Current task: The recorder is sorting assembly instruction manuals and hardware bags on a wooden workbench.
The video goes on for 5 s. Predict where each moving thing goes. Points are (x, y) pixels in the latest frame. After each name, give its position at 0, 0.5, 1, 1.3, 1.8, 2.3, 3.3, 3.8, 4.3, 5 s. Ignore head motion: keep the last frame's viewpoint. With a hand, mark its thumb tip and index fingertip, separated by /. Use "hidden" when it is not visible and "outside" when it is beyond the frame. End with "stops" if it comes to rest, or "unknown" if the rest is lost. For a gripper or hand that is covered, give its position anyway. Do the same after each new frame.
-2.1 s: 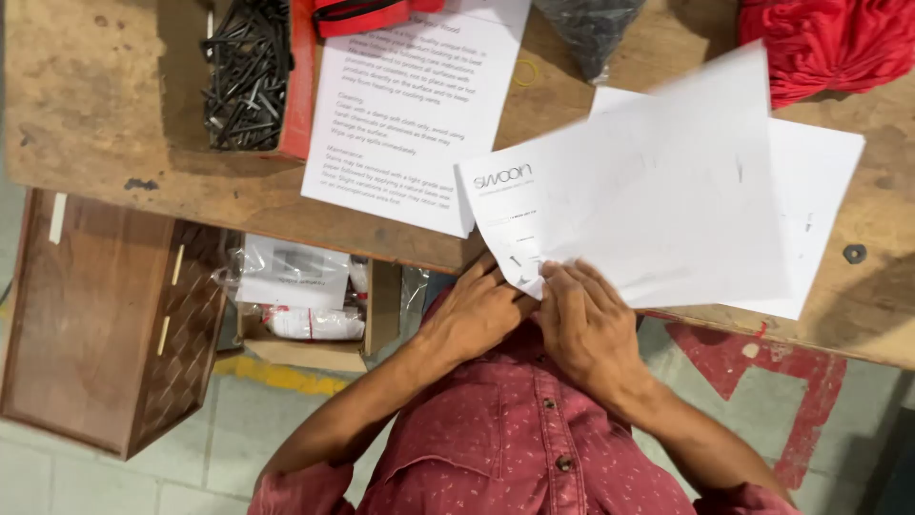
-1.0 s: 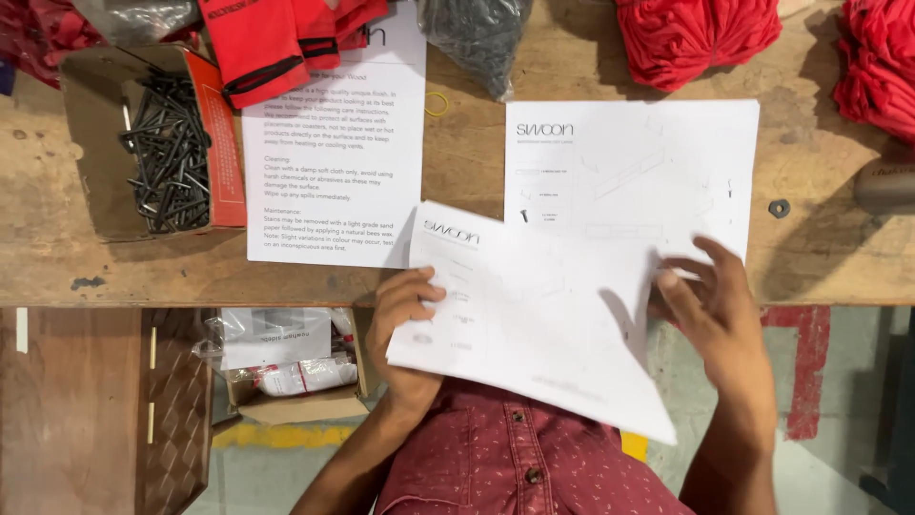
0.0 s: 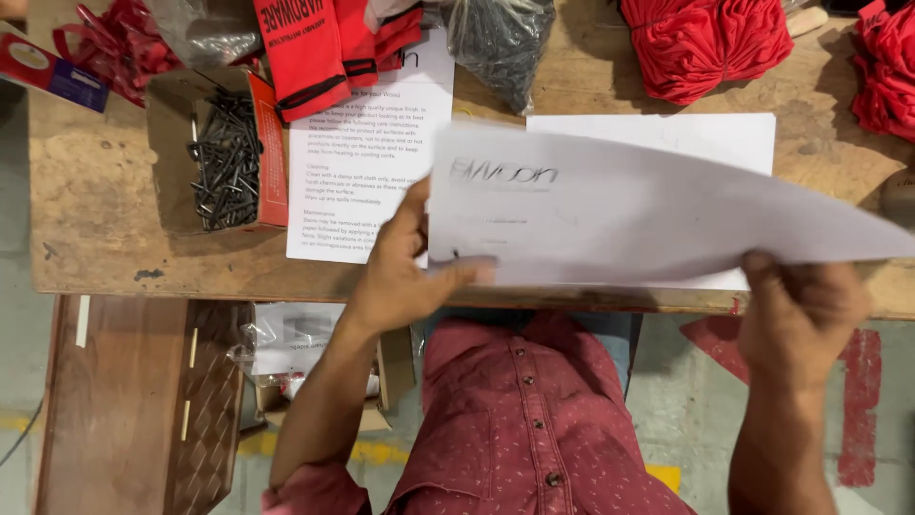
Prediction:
white assembly instruction sheets: (643, 212) (636, 173) (603, 201) (609, 196) (551, 220) (538, 223) (541, 228) (549, 216) (552, 221) (549, 187)
left hand: (479, 246)/(473, 196) (490, 196)/(467, 168) (468, 171)/(452, 136) (475, 184)/(474, 165) (472, 189)/(471, 169) (469, 189)/(469, 169) (466, 184)/(468, 168) (467, 181)/(468, 166) (487, 143)/(504, 117) (546, 292)/(540, 255)
right hand: (757, 252)/(775, 228) (712, 194)/(754, 152) (713, 215)/(722, 188) (726, 208)/(734, 188) (619, 280)/(564, 245) (587, 291)/(538, 271) (532, 195)/(540, 150) (611, 297)/(616, 268) (594, 254)/(578, 242) (615, 233)/(580, 192)

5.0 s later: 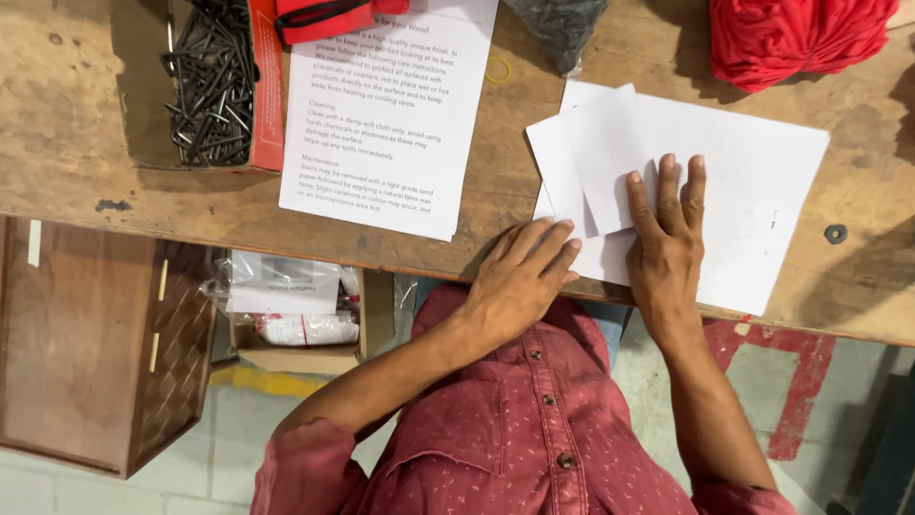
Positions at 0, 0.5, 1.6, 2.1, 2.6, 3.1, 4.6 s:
white assembly instruction sheets: (598, 164) (594, 163) (605, 157) (593, 146) (596, 180) (609, 175) (591, 181)
left hand: (576, 282)/(576, 240) (583, 278)/(572, 251) (613, 251)/(592, 239) (634, 204)/(661, 159) (585, 148)/(615, 81) (588, 143)/(621, 81) (541, 214)/(545, 204)
right hand: (658, 225)/(631, 176) (606, 238)/(583, 202) (671, 215)/(685, 166) (661, 249)/(656, 201) (643, 175)/(637, 111) (663, 206)/(695, 163) (663, 271)/(690, 214)

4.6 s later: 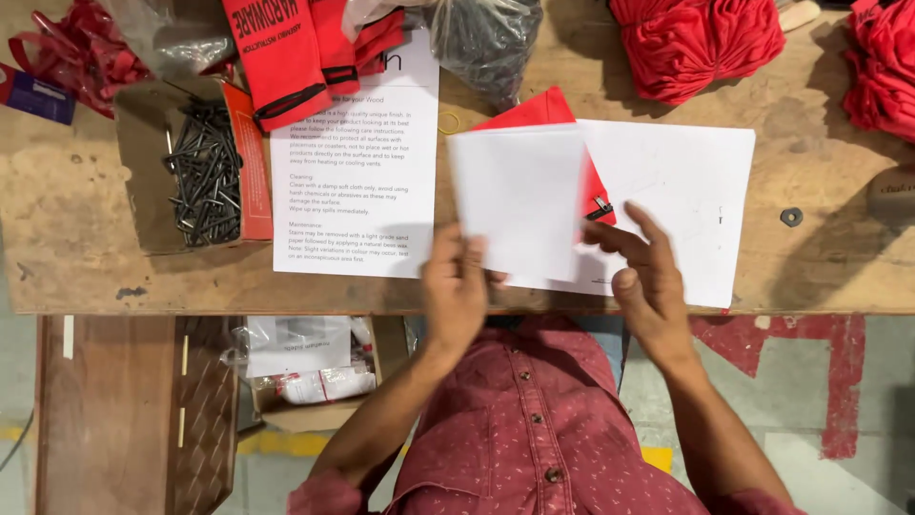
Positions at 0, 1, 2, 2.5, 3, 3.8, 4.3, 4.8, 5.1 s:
white assembly instruction sheets: (519, 203) (592, 174) (614, 263) (594, 263) (589, 265) (616, 265) (610, 252) hidden hidden
red hardware pouch: (550, 122) (520, 165) (528, 153) (532, 149) (563, 138) (601, 175) (559, 200) (559, 222) (339, 178)
left hand: (482, 240)/(488, 230) (572, 221)/(571, 209) (552, 219)/(547, 217) (549, 222)/(546, 217) (594, 194)/(590, 191) (597, 250)/(618, 232) (601, 251)/(610, 230) (541, 247)/(496, 196) (391, 217)/(362, 183)
right hand: (601, 270)/(611, 215) (584, 224)/(579, 220) (630, 292)/(664, 251) (612, 282)/(626, 240) (613, 272)/(622, 236) (614, 264)/(605, 266) (613, 258)/(615, 254) (595, 260)/(589, 249) (527, 297)/(524, 258)

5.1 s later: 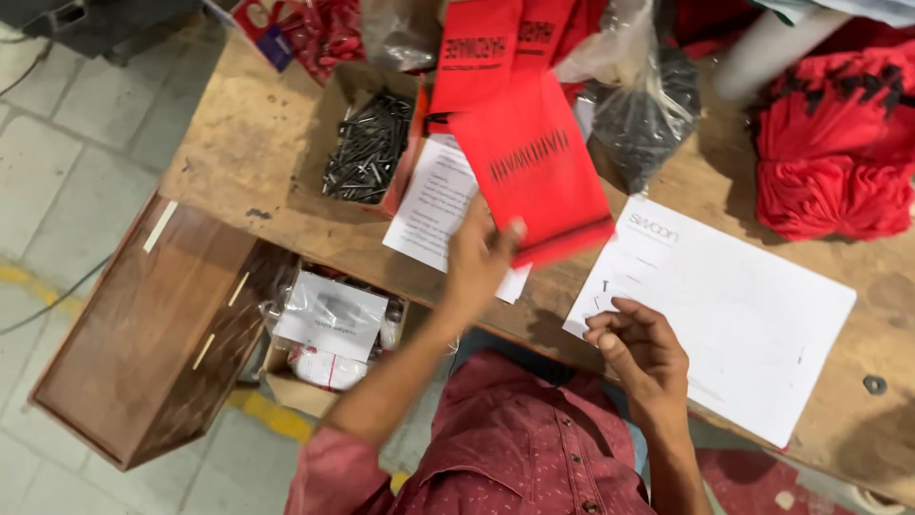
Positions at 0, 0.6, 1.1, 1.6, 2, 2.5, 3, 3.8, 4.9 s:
white assembly instruction sheet: (711, 318) (711, 318) (711, 318) (711, 318) (714, 313) (713, 312) (834, 320) (574, 323) (660, 300)
white wood care text sheet: (436, 207) (436, 207) (475, 197) (476, 199) (482, 204) (479, 206) (555, 280) hidden hidden
red hardware pouch: (532, 169) (480, 94) stops
left hand: (524, 224)/(510, 189) (521, 318)/(523, 257) (488, 275)/(481, 274) (492, 268)/(476, 271) (492, 267)/(473, 270) (490, 268)/(471, 269) (556, 389)/(572, 383) (503, 365)/(502, 354) (543, 258)/(512, 221)
right hand: (606, 339)/(614, 305) (605, 362)/(623, 323) (590, 356)/(606, 319) (600, 328)/(608, 303) (557, 333)/(560, 304) (581, 327)/(578, 314) (837, 384)/(851, 412) (524, 421)/(502, 386) (750, 305)/(780, 282)

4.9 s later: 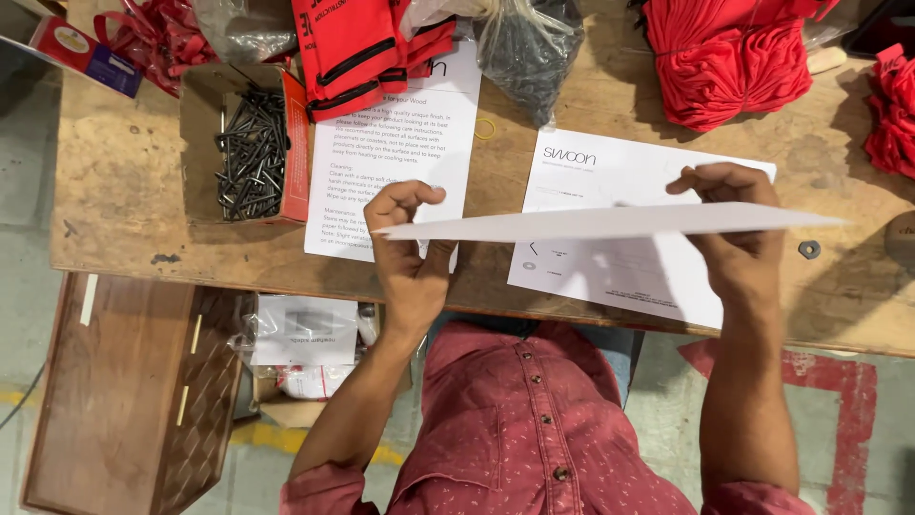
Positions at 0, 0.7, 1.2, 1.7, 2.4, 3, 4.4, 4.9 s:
white assembly instruction sheet: (608, 223) (614, 223) (608, 173) (620, 197) (539, 230) (551, 233) (541, 177) (540, 197)
left hand: (461, 223)/(417, 191) (463, 214)/(439, 211) (478, 197)/(460, 170) (480, 192)/(475, 170) (471, 200)/(468, 173) (471, 197)/(475, 173) (571, 275)/(573, 234) (535, 277)/(532, 260)
right hand: (688, 215)/(713, 184) (661, 218)/(682, 170) (732, 195)/(747, 176) (672, 236)/(687, 207) (585, 300)/(534, 266) (528, 206)/(550, 151) (620, 221)/(602, 174) (592, 252)/(548, 221)

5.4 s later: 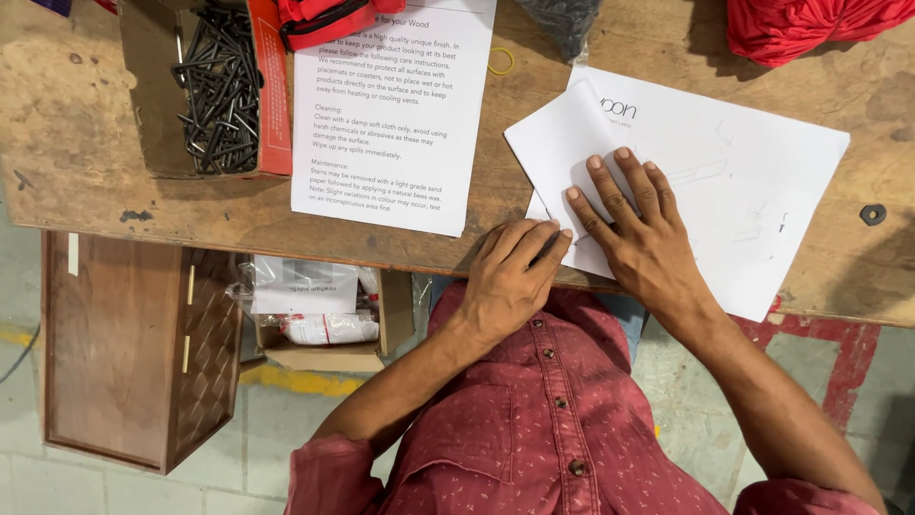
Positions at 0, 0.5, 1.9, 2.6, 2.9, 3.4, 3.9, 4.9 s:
white assembly instruction sheet: (569, 160) (567, 154) (579, 166) (641, 182) (623, 194) (616, 202) (521, 177) (687, 158)
red hardware pouch: hidden hidden hidden outside outside outside (651, 151) (577, 136)
left hand: (557, 258)/(568, 233) (565, 253)/(564, 231) (582, 129)/(586, 67) (619, 128)/(625, 117) (559, 163)/(568, 150) (563, 172)/(564, 163) (464, 189)/(458, 181) (641, 170)/(646, 153)
right hand: (596, 228)/(570, 191) (598, 229)/(571, 189) (653, 236)/(633, 174) (683, 181)/(693, 158) outside outside (604, 230)/(597, 227) (669, 194)/(669, 176)

